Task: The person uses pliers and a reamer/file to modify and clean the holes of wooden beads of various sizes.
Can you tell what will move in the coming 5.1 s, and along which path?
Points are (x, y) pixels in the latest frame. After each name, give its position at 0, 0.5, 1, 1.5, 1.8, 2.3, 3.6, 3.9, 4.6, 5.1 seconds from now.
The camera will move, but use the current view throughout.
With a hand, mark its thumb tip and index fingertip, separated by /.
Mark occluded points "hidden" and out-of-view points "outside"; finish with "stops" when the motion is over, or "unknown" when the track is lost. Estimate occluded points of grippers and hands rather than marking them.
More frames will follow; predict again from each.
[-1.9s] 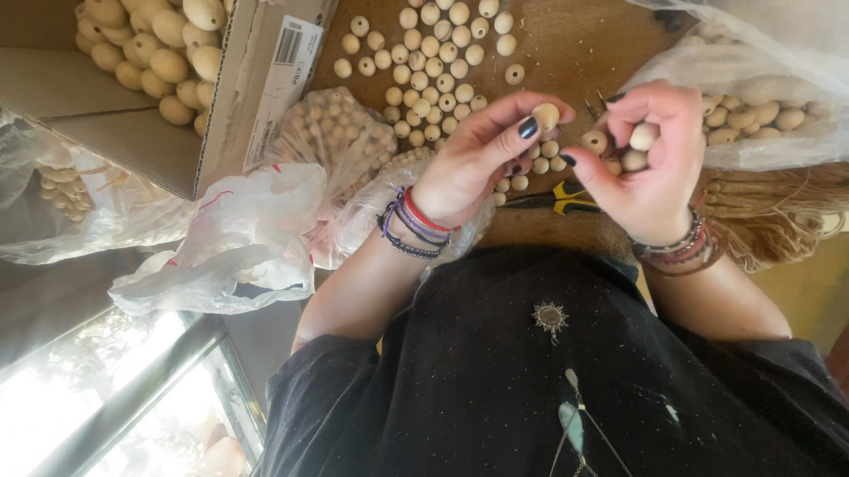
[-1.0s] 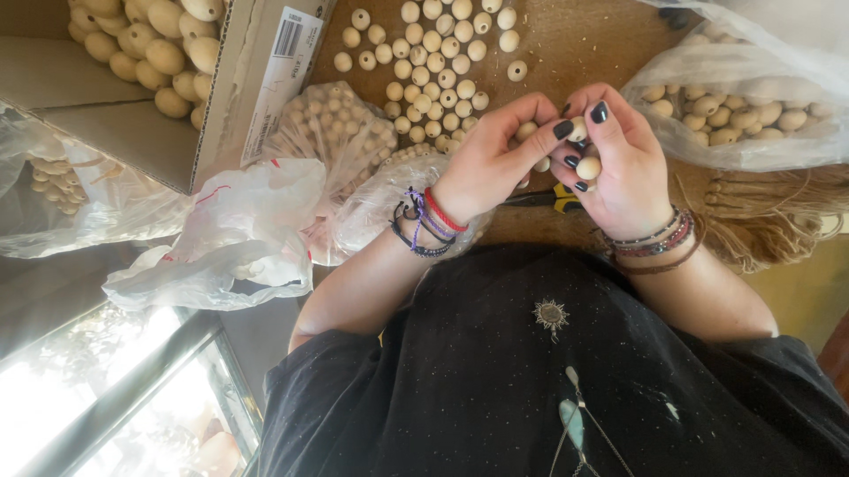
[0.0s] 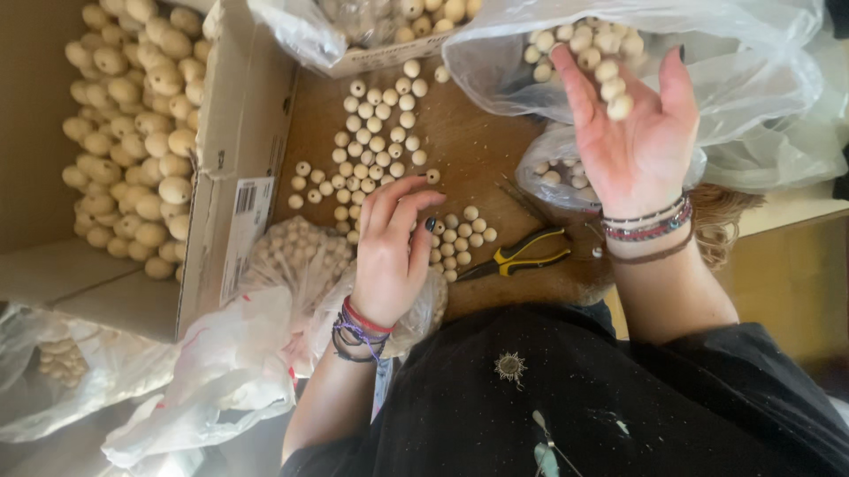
large clear plastic bag of beads: (637, 60) (620, 57) (657, 40) (570, 135) stops
handful of wooden beads: hidden hidden hidden hidden hidden hidden (442, 187) (446, 188) (456, 196) (418, 195)
left hand: (418, 223)/(439, 200) (502, 149)/(509, 127) (507, 122)/(539, 103) (370, 131)/(391, 106) (409, 84)/(417, 70) (427, 121)/(431, 122) (446, 193)/(449, 169) (445, 194)/(450, 169) (453, 200)/(456, 177) (419, 192)/(434, 174)
right hand: (676, 56)/(604, 35) (590, 125)/(600, 77) (686, 97)/(650, 93) (493, 190)/(483, 176) (458, 109)/(426, 72) (460, 124)/(450, 114) (462, 197)/(467, 165) (457, 200)/(462, 176) (469, 182)/(468, 182) (520, 267)/(513, 237)

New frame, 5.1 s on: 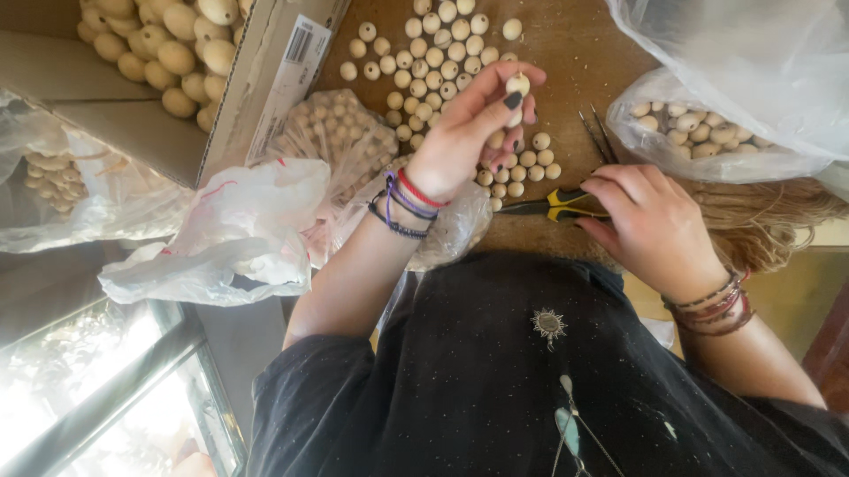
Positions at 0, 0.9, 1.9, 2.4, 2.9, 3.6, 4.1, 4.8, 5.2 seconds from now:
yellow and black pliers: (560, 204) (627, 148) (603, 179) (560, 208) stops
handful of wooden beads: (513, 102) (557, 141) (541, 136) (519, 119) (527, 115) (512, 106) (538, 120) (540, 113) (535, 106)
round wooden bead: hidden hidden hidden hidden (574, 136) (596, 124) (588, 135) (594, 129) (618, 126)
left hand: (518, 98)/(541, 82) (540, 144)/(569, 125) (540, 136)/(565, 124) (509, 107)/(541, 82) (518, 109)/(549, 91) (514, 96)/(526, 92) (539, 118)/(556, 86) (537, 104)/(552, 72) (523, 86)/(550, 77)
right hand: (583, 219)/(591, 184) (651, 179)/(668, 132) (623, 198)/(623, 178) (578, 212)/(583, 182) (571, 136)/(585, 121) (601, 133)/(592, 110) (580, 133)/(593, 123) (585, 134)/(595, 114) (617, 130)/(610, 115)

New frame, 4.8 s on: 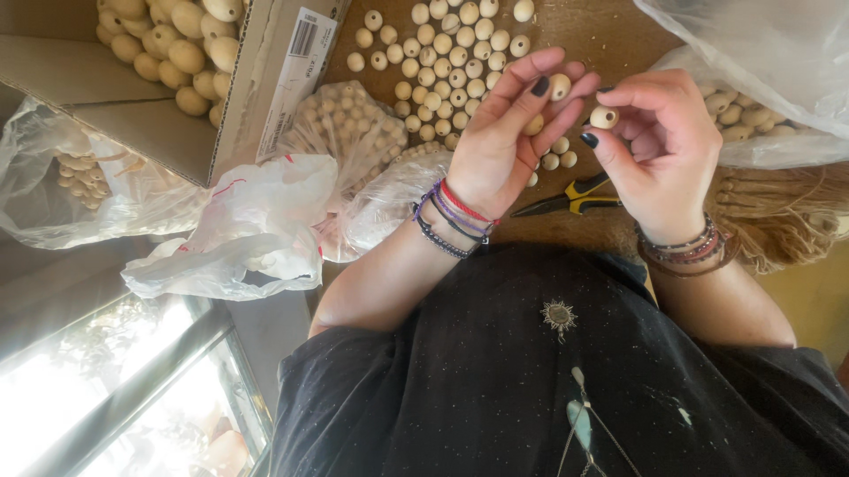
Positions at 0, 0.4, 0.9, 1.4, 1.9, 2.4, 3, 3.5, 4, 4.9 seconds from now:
handful of wooden beads: (547, 101) (542, 93) (677, 31) hidden hidden hidden hidden hidden hidden hidden
round wooden bead: (604, 117) (629, 112) (794, 54) hidden hidden hidden hidden hidden hidden hidden
pair of wooden beads: hidden hidden hidden hidden hidden (571, 120) (610, 137) (599, 121) (585, 124) (591, 103)
pair of wooden beads: hidden hidden hidden hidden hidden hidden (553, 124) (552, 119) (539, 142) hidden
left hand: (543, 91)/(559, 57) (529, 72)/(557, 61) outside (492, 25)/outside (486, 84)/(488, 77) (484, 85)/(500, 80) (544, 127)/(574, 90) (538, 117)/(558, 98) (546, 128)/(578, 103) (545, 83)/(582, 81)
right hand: (593, 122)/(605, 100) (627, 117)/(621, 100) (794, 65)/(793, 21) (627, 146)/(613, 132) (520, 81)/(507, 54) (581, 129)/(568, 96) (614, 148)/(604, 112) (589, 105)/(591, 103) (573, 115)/(580, 97) (633, 82)/(588, 69)

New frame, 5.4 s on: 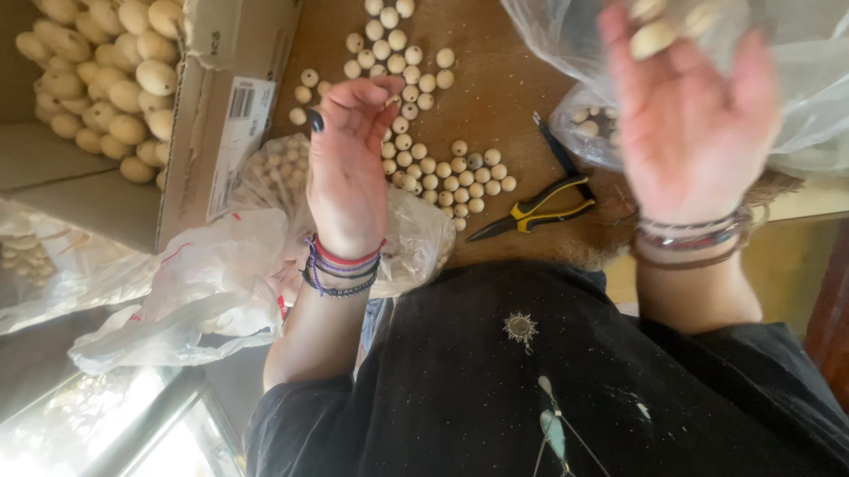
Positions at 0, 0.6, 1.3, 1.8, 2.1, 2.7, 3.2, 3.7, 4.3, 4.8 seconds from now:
pair of wooden beads: hidden hidden (447, 134) (461, 164) (456, 168) (460, 154) (472, 150) hidden hidden hidden
pair of wooden beads: hidden hidden (473, 104) (515, 153) (527, 145) (518, 140) (510, 145) (697, 31) hidden hidden
left hand: (324, 113)/(381, 102) (416, 111)/(421, 94) (448, 144)/(449, 119) (457, 181)/(463, 144) (441, 171)/(464, 133) (451, 156)/(462, 130) (476, 161)/(479, 140) (382, 117)/(401, 93) (396, 108)/(402, 99) (407, 123)/(402, 112)
right hand: (755, 35)/(687, 10) (456, 93)/(431, 77) (474, 111)/(464, 93) (511, 170)/(510, 133) (539, 144)/(516, 126) (529, 138)/(509, 121) (511, 151)/(500, 131) (777, 42)/outside (434, 108)/(425, 95) (435, 109)/(424, 101)

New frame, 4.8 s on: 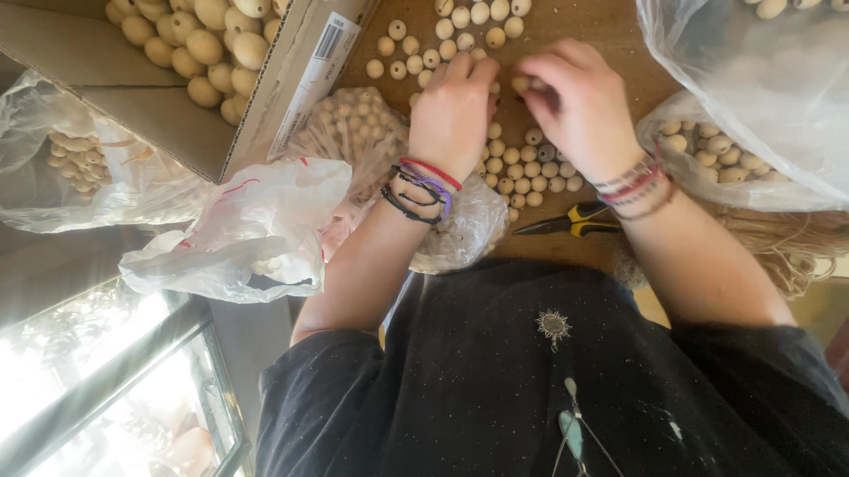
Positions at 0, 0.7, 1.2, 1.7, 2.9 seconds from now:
pair of wooden beads: (523, 83) (605, 148) (626, 139) (623, 134) (597, 138)
pair of wooden beads: hidden (550, 107) (549, 124) (559, 122) (565, 126)
left hand: (489, 94)/(489, 81) (545, 115)/(558, 90) (546, 119)/(577, 91) (547, 111)/(556, 113) (568, 131)/(589, 106)
right hand: (528, 85)/(520, 74) (609, 156)/(602, 123) (639, 137)/(610, 117) (638, 129)/(607, 118) (580, 138)/(602, 110)

